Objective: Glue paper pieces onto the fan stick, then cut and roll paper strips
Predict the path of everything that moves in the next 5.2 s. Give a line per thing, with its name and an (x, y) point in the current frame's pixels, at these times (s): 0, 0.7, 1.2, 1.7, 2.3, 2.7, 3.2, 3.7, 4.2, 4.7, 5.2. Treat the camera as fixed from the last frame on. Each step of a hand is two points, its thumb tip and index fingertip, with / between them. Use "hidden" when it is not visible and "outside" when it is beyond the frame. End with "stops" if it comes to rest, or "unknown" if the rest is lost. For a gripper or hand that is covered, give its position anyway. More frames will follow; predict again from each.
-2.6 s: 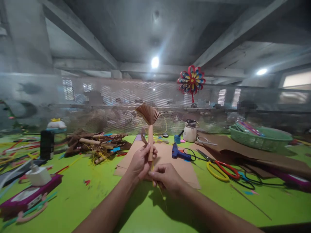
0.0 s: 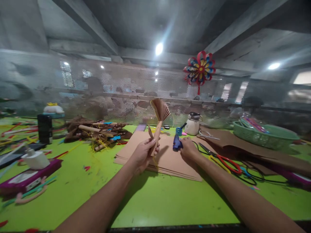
brown pleated paper fan on a stick: (159, 124) (160, 123) (161, 124) (161, 126) (162, 126) (162, 127) (162, 127) (162, 127) (157, 124) (157, 123) (167, 129)
blue hot glue gun: (177, 144) (178, 142) (180, 142) (179, 142) (180, 142) (179, 142) (179, 142) (180, 142) (184, 137) (174, 142) (171, 149)
left hand: (157, 141)/(159, 141) (160, 141)/(160, 143) (161, 143)/(162, 145) (162, 144)/(161, 146) (162, 145)/(161, 146) (162, 144)/(162, 146) (162, 144)/(162, 146) (162, 144)/(162, 145) (158, 141)/(159, 142) (158, 141)/(158, 141) (162, 148)/(163, 143)
right hand: (182, 148)/(180, 145) (179, 147)/(176, 150) (180, 146)/(179, 152) (179, 147)/(181, 154) (180, 147)/(182, 155) (178, 146)/(181, 154) (179, 147)/(180, 155) (180, 147)/(182, 154) (183, 141)/(183, 145) (176, 147)/(176, 144) (168, 139)/(167, 136)

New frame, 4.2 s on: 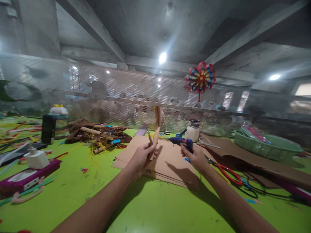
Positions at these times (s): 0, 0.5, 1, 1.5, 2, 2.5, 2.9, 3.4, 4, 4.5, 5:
brown pleated paper fan on a stick: (157, 129) (157, 128) (167, 134) (173, 135) (173, 135) (177, 138) (178, 139) (176, 139) stops
blue hot glue gun: (184, 142) (174, 148) (171, 154) stops
small pleated brown paper piece: hidden hidden hidden (169, 148) (180, 143) (180, 142) (179, 143) (178, 144) stops
left hand: (157, 146)/(158, 146) (157, 146)/(158, 146) (161, 153)/(162, 148) (163, 157)/(167, 148) (164, 157)/(168, 151) (166, 159)/(170, 153) (166, 160)/(170, 153) (169, 154)/(169, 155) (167, 152)/(167, 157) stops
right hand: (182, 147)/(182, 151) (176, 153)/(176, 150) (167, 144)/(166, 141) (165, 157)/(164, 153) (174, 148)/(173, 148) (175, 146)/(175, 149) (173, 147)/(174, 150) (172, 148)/(172, 149) (169, 149)/(170, 152) stops

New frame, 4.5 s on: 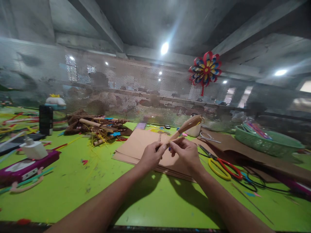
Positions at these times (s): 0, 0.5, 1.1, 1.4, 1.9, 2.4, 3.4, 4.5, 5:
brown pleated paper fan on a stick: (177, 134) (177, 134) (177, 133) (176, 132) (180, 135) (181, 135) (180, 136) (174, 124) (167, 121)
small pleated brown paper piece: (178, 139) (178, 139) (178, 138) hidden hidden hidden hidden hidden (168, 140)
right hand: (170, 143)/(171, 146) (170, 142)/(172, 145) (172, 140)/(173, 144) (175, 137)/(175, 143) (174, 139)/(174, 144) (174, 139)/(176, 147) (174, 139)/(175, 147) (173, 140)/(172, 147) (171, 141)/(173, 151)

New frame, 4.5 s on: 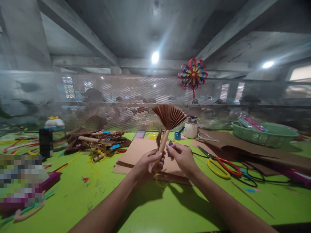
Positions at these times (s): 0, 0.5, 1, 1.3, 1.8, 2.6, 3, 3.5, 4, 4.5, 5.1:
brown pleated paper fan on a stick: (167, 132) (160, 130) (160, 131) (158, 129) (163, 132) (163, 134) (162, 133) (157, 128) (152, 126) (153, 127) (149, 127)
blue hot glue gun: (171, 144) (171, 144) (171, 144) (171, 144) (171, 144) (171, 144) (171, 144) (171, 144) (171, 144) (172, 150) (185, 140)
left hand: (163, 155)/(165, 154) (163, 153)/(162, 156) (161, 152)/(164, 160) (161, 150)/(165, 146) (164, 150)/(166, 151) (170, 159)/(170, 150) (170, 161)/(168, 152) (165, 152)/(164, 155) (161, 148)/(157, 151) stops
right hand: (168, 147)/(169, 154) (167, 148)/(170, 157) (166, 153)/(163, 153) (173, 143)/(173, 147) (171, 145)/(169, 148) (170, 144)/(168, 146) (169, 146)/(168, 149) (170, 146)/(167, 147) (185, 132)/(186, 138) (178, 157)/(175, 149) (186, 144)/(180, 145)

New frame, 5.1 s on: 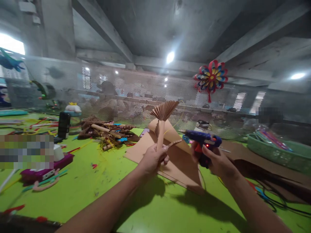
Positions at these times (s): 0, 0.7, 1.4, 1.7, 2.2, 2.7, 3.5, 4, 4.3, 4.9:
brown pleated paper fan on a stick: (162, 124) (174, 124) (170, 122) (170, 123) (170, 123) (172, 123) (176, 125) (175, 124) (176, 124) (167, 122)
blue hot glue gun: (203, 142) (205, 144) (197, 148) (197, 148) (197, 147) (198, 147) (198, 148) (198, 147) (198, 147) (196, 143)
small pleated brown paper piece: (174, 143) (185, 153) (187, 149) (187, 148) (187, 148) (187, 149) (188, 152) (188, 151) (188, 151) (179, 143)
left hand: (170, 146)/(165, 150) (174, 156)/(168, 158) (175, 152)/(168, 159) (176, 152)/(168, 159) (175, 152)/(169, 159) (175, 153)/(168, 159) (177, 155)/(172, 159) (176, 155)/(168, 161) (177, 155)/(170, 161) (171, 148)/(164, 154)
right hand: (200, 148)/(193, 147) (207, 148)/(199, 152) (193, 155)/(196, 165) (194, 155)/(192, 160) (194, 153)/(191, 157) (195, 154)/(194, 158) (195, 155)/(198, 163) (195, 155)/(197, 163) (195, 154)/(195, 161) (192, 148)/(194, 147)

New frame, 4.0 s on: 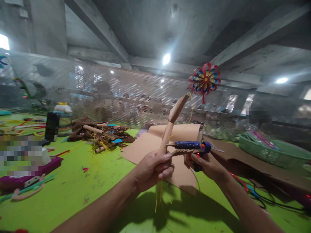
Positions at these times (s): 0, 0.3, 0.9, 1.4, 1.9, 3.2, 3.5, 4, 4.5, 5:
brown pleated paper fan on a stick: (170, 125) (171, 125) (162, 123) (157, 124) (162, 127) (178, 131) (182, 132) (182, 133) (183, 135) (184, 135)
blue hot glue gun: (193, 148) (193, 148) (191, 143) (188, 150) (188, 156) hidden hidden hidden (187, 161) (187, 161)
small pleated brown paper piece: (183, 152) (183, 152) (174, 145) (168, 144) (171, 148) (185, 146) (186, 147) stops
left hand: (171, 156)/(163, 163) (172, 156)/(165, 163) (166, 149)/(159, 156) (166, 149)/(160, 151) (168, 153)/(162, 153) (176, 160)/(175, 157) (177, 160)/(179, 159) (177, 161)/(179, 160) (178, 162)/(180, 161) (180, 162)/(181, 162)
right hand: (191, 156)/(192, 164) (190, 155)/(190, 162) (187, 149)/(189, 148) (189, 157)/(190, 154) (194, 162)/(193, 156) (182, 151)/(182, 151) (184, 152)/(183, 152) stops

